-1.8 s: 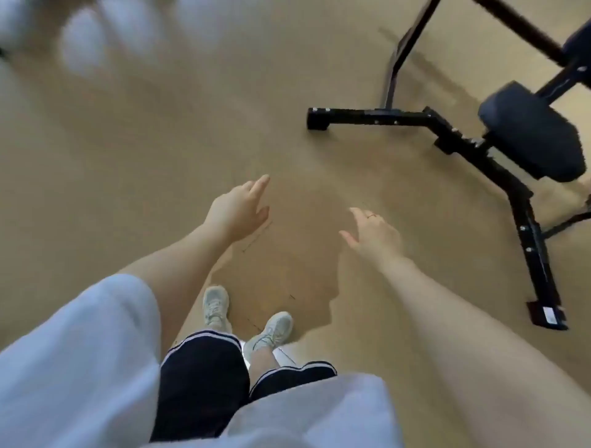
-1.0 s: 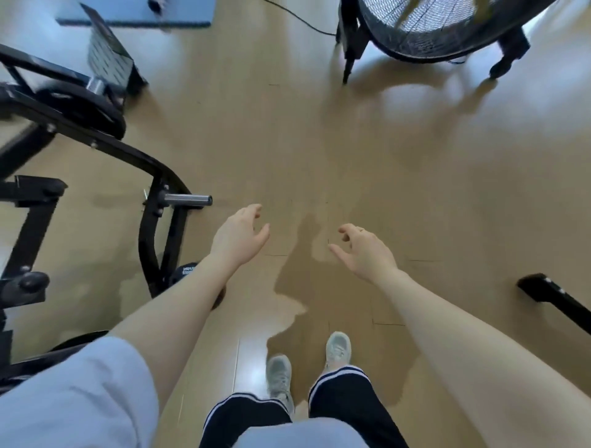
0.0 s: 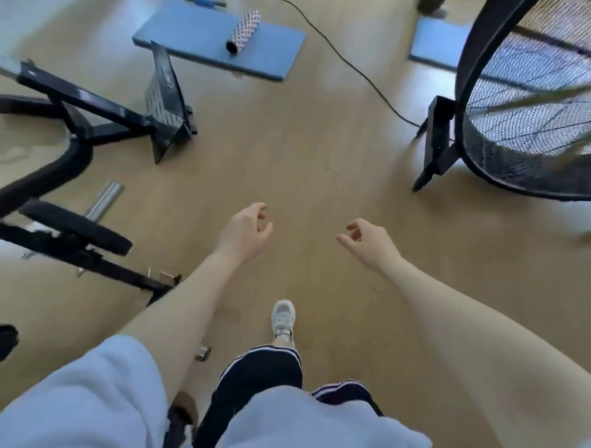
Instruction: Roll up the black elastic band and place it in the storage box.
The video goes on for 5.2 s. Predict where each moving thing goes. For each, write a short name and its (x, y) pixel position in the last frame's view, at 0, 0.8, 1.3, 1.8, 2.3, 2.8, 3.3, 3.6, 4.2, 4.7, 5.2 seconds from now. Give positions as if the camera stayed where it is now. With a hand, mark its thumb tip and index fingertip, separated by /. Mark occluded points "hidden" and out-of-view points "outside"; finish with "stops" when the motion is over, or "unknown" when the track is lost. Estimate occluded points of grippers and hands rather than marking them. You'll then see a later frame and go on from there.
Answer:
left hand: (270, 223)/(265, 205) outside outside outside outside outside outside outside outside outside outside
right hand: (338, 233)/(347, 227) (357, 9)/(362, 18) outside outside outside outside outside outside outside outside outside

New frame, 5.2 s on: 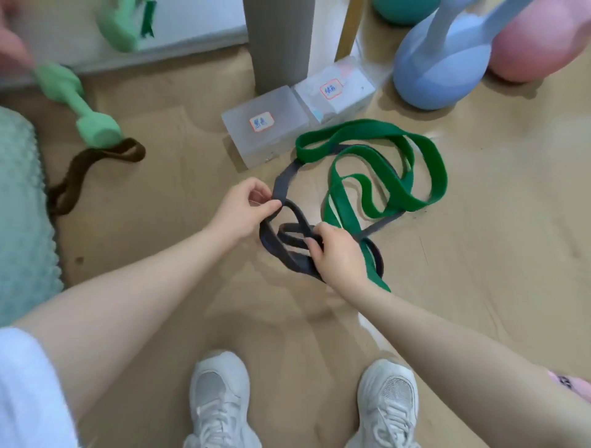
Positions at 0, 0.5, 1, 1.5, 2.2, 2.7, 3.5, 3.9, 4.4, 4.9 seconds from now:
black elastic band: (288, 231) (279, 231) (280, 228) (278, 223) (273, 225) (262, 219) (264, 233) (265, 236) (263, 213) (266, 222)
green elastic band: (374, 180) (365, 190) (368, 184) (363, 194) (365, 198) (367, 198) (362, 197) (359, 194) (375, 181) (365, 188)
left hand: (280, 201)/(271, 197) (284, 248)/(285, 219) (322, 256)/(317, 252) (296, 206)/(297, 202) (325, 232)/(325, 221) (286, 239)/(302, 233) (296, 265)/(313, 268) (294, 271)/(311, 271) (258, 242)/(266, 236) (285, 251)/(310, 228)
right hand: (307, 234)/(312, 233) (352, 238)/(354, 222) (353, 263)/(368, 229) (368, 295)/(349, 289) (334, 224)/(335, 224) (415, 222)/(409, 219) (313, 254)/(320, 232) (312, 238)/(318, 236) (414, 226)/(415, 215) (345, 245)/(338, 232)

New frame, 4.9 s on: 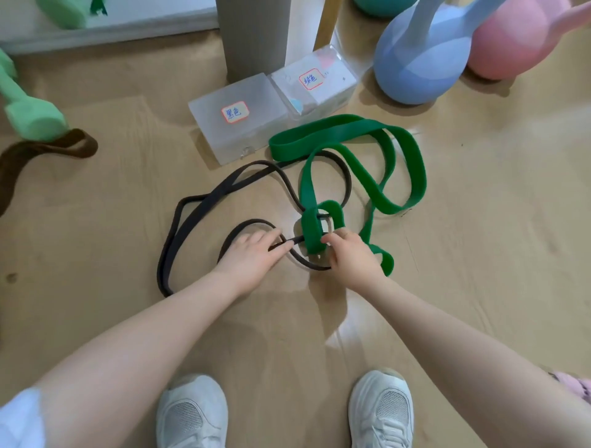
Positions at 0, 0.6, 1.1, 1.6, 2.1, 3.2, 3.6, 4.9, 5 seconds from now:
black elastic band: (242, 224) (249, 225) (256, 213) (232, 204) (242, 216) (242, 227) (233, 220) (227, 242) (230, 244)
green elastic band: (351, 185) (354, 186) (354, 183) (351, 189) (352, 192) (350, 200) (356, 197) (362, 195) (363, 194)
left hand: (265, 257)/(292, 230) (294, 251)/(320, 220) (285, 212)/(288, 213) (255, 214)/(255, 183) (294, 253)/(293, 246) (292, 196)/(304, 193) (320, 221)/(316, 214) (295, 243)/(292, 222) (296, 237)/(292, 227)
right hand: (331, 247)/(323, 233) (330, 244)/(340, 226) (354, 227)/(367, 203) (296, 252)/(290, 232) (339, 249)/(331, 230) (373, 192)/(363, 185) (344, 180)/(332, 160) (324, 224)/(315, 220) (326, 213)/(323, 213)

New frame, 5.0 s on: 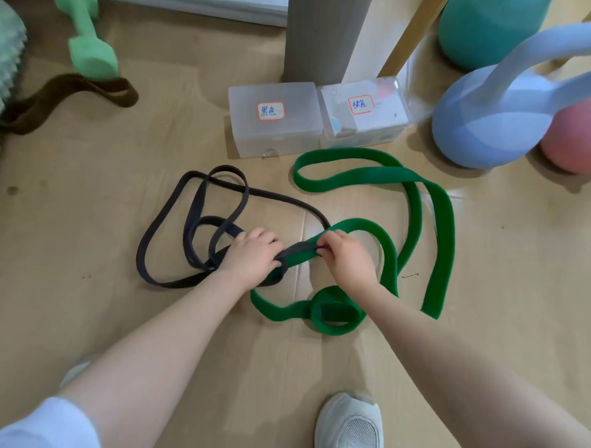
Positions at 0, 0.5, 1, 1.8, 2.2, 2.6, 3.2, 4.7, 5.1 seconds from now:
black elastic band: (226, 236) (243, 226) (255, 112) (176, 172) (99, 265) (125, 297) stops
green elastic band: (369, 238) (368, 227) hidden hidden hidden hidden (369, 247) (374, 376) (337, 353)
left hand: (282, 256)/(283, 244) (256, 234)/(256, 217) unknown
right hand: (322, 244)/(320, 242) (246, 252)/(263, 210) unknown

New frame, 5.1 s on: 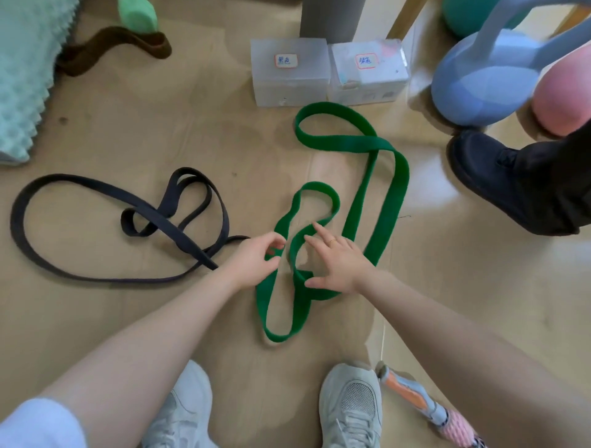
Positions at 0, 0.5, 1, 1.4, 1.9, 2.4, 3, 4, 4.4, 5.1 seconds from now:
green elastic band: (328, 217) (371, 201) (351, 214) (357, 179) (361, 199) (352, 194) (344, 206) (381, 246) (384, 256) (444, 293)
left hand: (279, 254)/(288, 239) (299, 247)/(281, 217) (286, 249)/(277, 222) (293, 194)/(288, 165) (316, 245)/(330, 233) (319, 181)/(306, 182) (334, 212)/(327, 204) (358, 245)/(371, 189) (359, 243)/(373, 209) (253, 251)/(256, 219)
right hand: (306, 283)/(306, 232) (417, 244)/(404, 233) (302, 279)/(318, 263) (344, 222)/(341, 208) (370, 238)/(409, 224) (343, 193)/(360, 204) (354, 239)/(352, 224) (386, 257)/(430, 212) (428, 271)/(415, 247) (302, 240)/(289, 225)

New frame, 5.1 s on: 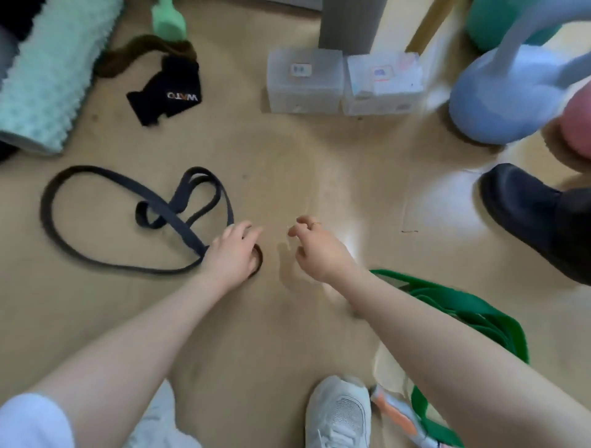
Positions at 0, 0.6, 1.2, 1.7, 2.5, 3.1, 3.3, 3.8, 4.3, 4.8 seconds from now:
black elastic band: (162, 222) (192, 225) (193, 253) (201, 242) (221, 247) (208, 245) (203, 248) (217, 245) (249, 253) (277, 261)
left hand: (254, 251)/(260, 220) (160, 272)/(174, 231) (83, 306)/(93, 297) (86, 252)/(75, 242) (167, 241)/(148, 223) (134, 250)/(143, 238) (103, 253)/(115, 252) (176, 303)/(184, 225) (332, 310)/(327, 234) (368, 287)/(370, 264)
right hand: (302, 245)/(291, 230) (215, 263)/(194, 252) (163, 312)/(191, 315) (205, 294)/(209, 293) (213, 243)/(223, 233) (181, 268)/(164, 240) (143, 315)/(133, 287) (226, 258)/(218, 260) (390, 281)/(385, 258) (435, 284)/(442, 273)

